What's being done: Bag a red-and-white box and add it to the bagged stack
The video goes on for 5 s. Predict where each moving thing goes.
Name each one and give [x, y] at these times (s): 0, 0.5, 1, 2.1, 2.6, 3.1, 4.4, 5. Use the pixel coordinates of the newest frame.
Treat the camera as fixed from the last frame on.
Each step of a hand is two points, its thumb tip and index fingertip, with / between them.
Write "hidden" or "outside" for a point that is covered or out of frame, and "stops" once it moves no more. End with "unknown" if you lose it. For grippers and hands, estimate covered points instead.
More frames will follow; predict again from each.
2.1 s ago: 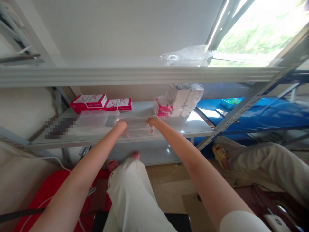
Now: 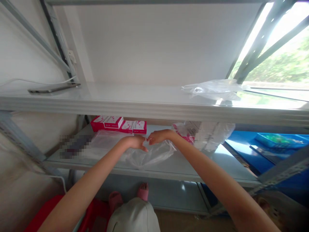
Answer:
clear plastic bag: [151, 153] [153, 151] [152, 150] [153, 154] [153, 154] [153, 154] [156, 157] [157, 157]
red-and-white box: [140, 126] [140, 126] [140, 126] hidden hidden [147, 132] [148, 149] [149, 150]
left hand: [147, 152]/[145, 148] [147, 156]/[152, 150] [133, 148]/[134, 154] [124, 143]/[128, 143] [122, 147]/[125, 148] [135, 135]/[136, 124] [145, 159]/[145, 139] [145, 159]/[145, 142]

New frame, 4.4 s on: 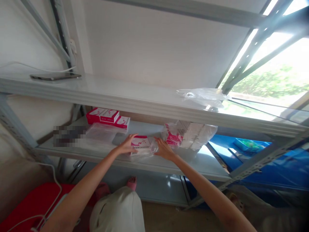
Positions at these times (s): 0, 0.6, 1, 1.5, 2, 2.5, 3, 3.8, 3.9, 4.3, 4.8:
red-and-white box: [141, 144] [140, 145] [142, 147] [145, 148] [144, 149] [145, 146] [149, 147] [154, 149] [154, 149] [150, 151] [152, 151]
left hand: [137, 152]/[138, 135] [137, 152]/[139, 137] [138, 154]/[140, 139] [139, 150]/[137, 140] [133, 152]/[135, 151] [141, 156]/[139, 154] [137, 150]/[136, 153] [139, 152]/[135, 153] [139, 151]/[135, 152] [137, 146]/[135, 150] [138, 144]/[136, 148]
right hand: [154, 153]/[153, 138] [152, 154]/[151, 149] unknown

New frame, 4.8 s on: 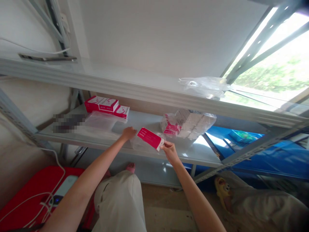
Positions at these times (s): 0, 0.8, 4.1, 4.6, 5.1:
clear plastic bag: [147, 142] [152, 138] [145, 135] [145, 140] [145, 134]
left hand: [137, 132]/[135, 136] [137, 140]/[134, 142] [149, 150]/[151, 151] [133, 137]/[134, 135] [131, 118]/[132, 122]

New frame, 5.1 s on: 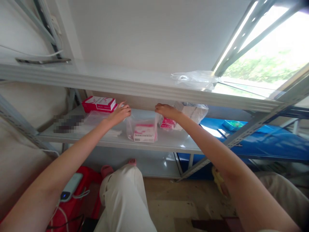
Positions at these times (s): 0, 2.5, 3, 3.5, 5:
left hand: [128, 114]/[130, 118] [130, 125]/[130, 127] [136, 112]/[138, 115] [136, 121]/[137, 120] [135, 107]/[136, 111]
right hand: [162, 111]/[158, 115] [167, 130]/[165, 129] [160, 109]/[157, 114] [152, 121]/[149, 125] [164, 112]/[160, 110]

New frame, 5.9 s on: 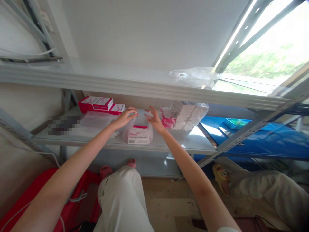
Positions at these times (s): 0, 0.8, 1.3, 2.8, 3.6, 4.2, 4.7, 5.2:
clear plastic bag: [139, 130] [137, 131] [137, 132] [139, 133] [139, 134] [136, 135] [136, 136] [163, 113]
red-and-white box: [139, 134] [138, 135] [136, 135] [138, 136] [139, 135] [137, 137] [137, 138] [163, 114]
left hand: [137, 115]/[138, 118] [137, 119]/[136, 117] [135, 118]/[135, 119] [138, 125]/[140, 124] [125, 126]/[132, 123] [131, 148]/[128, 142] [132, 147]/[132, 143] [156, 119]/[156, 114]
right hand: [146, 120]/[148, 107] [137, 117]/[133, 119] [141, 118]/[136, 116] [141, 123]/[140, 124] [144, 144]/[144, 135] [137, 149]/[151, 133] [144, 144]/[144, 134] [168, 119]/[172, 112]

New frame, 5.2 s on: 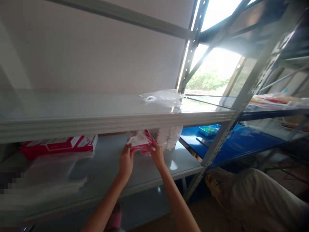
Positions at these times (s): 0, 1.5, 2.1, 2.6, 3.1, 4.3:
clear plastic bag: [140, 140] [149, 138] [149, 139] stops
red-and-white box: [141, 140] [150, 139] stops
left hand: [133, 149]/[133, 142] [143, 145]/[133, 139] [143, 148]/[144, 147] [143, 147]/[144, 147] [140, 149]/[135, 144] [59, 171]/[63, 173]
right hand: [147, 145]/[150, 136] [157, 148]/[162, 141] [158, 154]/[157, 146] [158, 154]/[156, 146] [161, 153]/[161, 147] [130, 163]/[126, 158]

